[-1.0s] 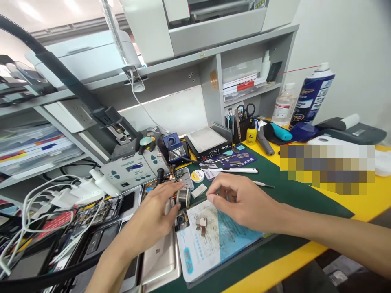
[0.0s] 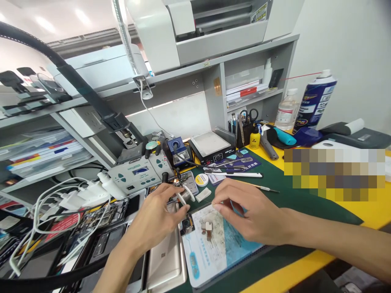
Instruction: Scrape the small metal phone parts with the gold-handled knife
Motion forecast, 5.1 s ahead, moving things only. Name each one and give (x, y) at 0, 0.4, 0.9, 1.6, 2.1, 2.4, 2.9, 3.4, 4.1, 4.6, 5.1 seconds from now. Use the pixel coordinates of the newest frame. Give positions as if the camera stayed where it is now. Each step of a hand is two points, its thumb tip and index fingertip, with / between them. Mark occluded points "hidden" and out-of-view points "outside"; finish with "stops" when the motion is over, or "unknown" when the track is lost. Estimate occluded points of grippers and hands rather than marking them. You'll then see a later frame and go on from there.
white spool of solder wire: (186, 196) (186, 196) (178, 191) (190, 188) (192, 190) (196, 192) (204, 198) (207, 204) (213, 201) (211, 196) (209, 197)
left hand: (186, 204)/(186, 192) (187, 201)/(185, 191) (181, 196)/(179, 188) (191, 199)/(189, 183) (196, 200)/(189, 184) (194, 195)/(189, 184) (196, 195)/(203, 193) (198, 198)/(211, 199) (205, 200)/(203, 190) (226, 210)/(201, 183) (205, 195)/(215, 202)
right hand: (221, 207)/(219, 212) (227, 206)/(223, 213) (230, 197)/(230, 202) (215, 212)/(222, 222) (225, 213)/(225, 221) (224, 213)/(224, 221) (222, 215)/(228, 223) (221, 213)/(230, 220) (223, 210)/(230, 212) (220, 205)/(229, 212) (223, 209)/(230, 215)

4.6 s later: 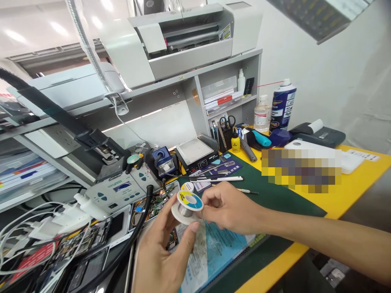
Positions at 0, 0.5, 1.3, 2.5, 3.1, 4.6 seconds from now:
white spool of solder wire: (188, 208) (185, 210) (185, 211) (166, 215) (164, 206) (168, 214)
left hand: (201, 221)/(180, 195) (180, 208)/(192, 213) (174, 202)/(196, 217) (172, 216)/(173, 214) (165, 202)/(166, 206) (160, 207)/(157, 221)
right hand: (197, 216)/(206, 221) (198, 220)/(205, 225) (200, 226)/(210, 228) (208, 229)/(216, 230) (209, 204)/(216, 211) (211, 194)/(219, 203)

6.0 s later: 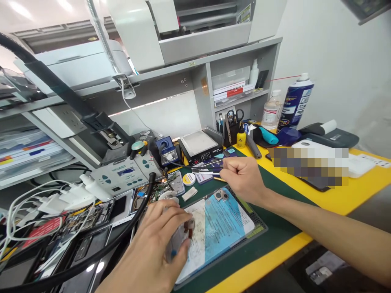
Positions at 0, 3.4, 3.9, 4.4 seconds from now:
gold-handled knife: (219, 179) (218, 168) (233, 158) (225, 171)
right hand: (224, 171)/(243, 176) (212, 185)/(205, 191) (209, 171)/(221, 177) (206, 185)/(215, 195)

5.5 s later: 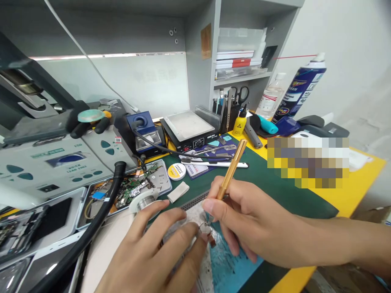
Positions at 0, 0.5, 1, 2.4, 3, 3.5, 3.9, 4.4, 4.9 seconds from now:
gold-handled knife: (229, 177) (223, 181) (223, 182) (222, 181) (223, 182) (223, 182) (223, 182) (226, 181) (224, 184)
right hand: (203, 200)/(216, 214) (198, 209)/(216, 225) (197, 209)/(216, 223) (197, 209)/(214, 223) (198, 208)/(216, 224) (197, 213)/(217, 224) (195, 209)/(215, 224) (195, 213)/(212, 219) (194, 221)/(209, 218)

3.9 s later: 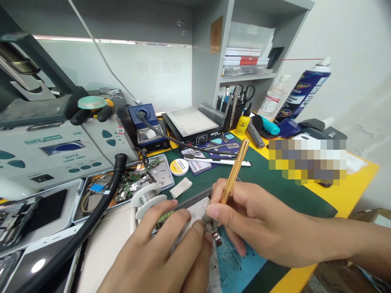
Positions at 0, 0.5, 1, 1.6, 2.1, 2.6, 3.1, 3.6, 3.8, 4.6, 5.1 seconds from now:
right hand: (204, 204)/(223, 221) (206, 208)/(221, 215) (203, 217)/(217, 214) (203, 220)/(220, 218) (203, 219)/(219, 217) (208, 215)/(224, 218) (226, 243)/(227, 256) (228, 247)/(226, 261) (228, 247)/(222, 262) (227, 247)/(218, 261) (229, 247)/(222, 263)

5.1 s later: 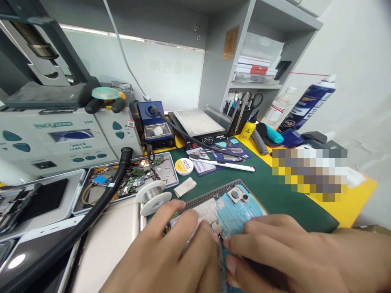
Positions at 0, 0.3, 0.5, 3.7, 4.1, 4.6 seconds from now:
gold-handled knife: hidden hidden hidden (322, 162) (313, 165) (318, 163)
right hand: (236, 250)/(229, 266) (235, 249)/(225, 264) (242, 233)/(237, 249) (262, 177)/(272, 192) (256, 174)/(268, 194) (259, 177)/(271, 195)

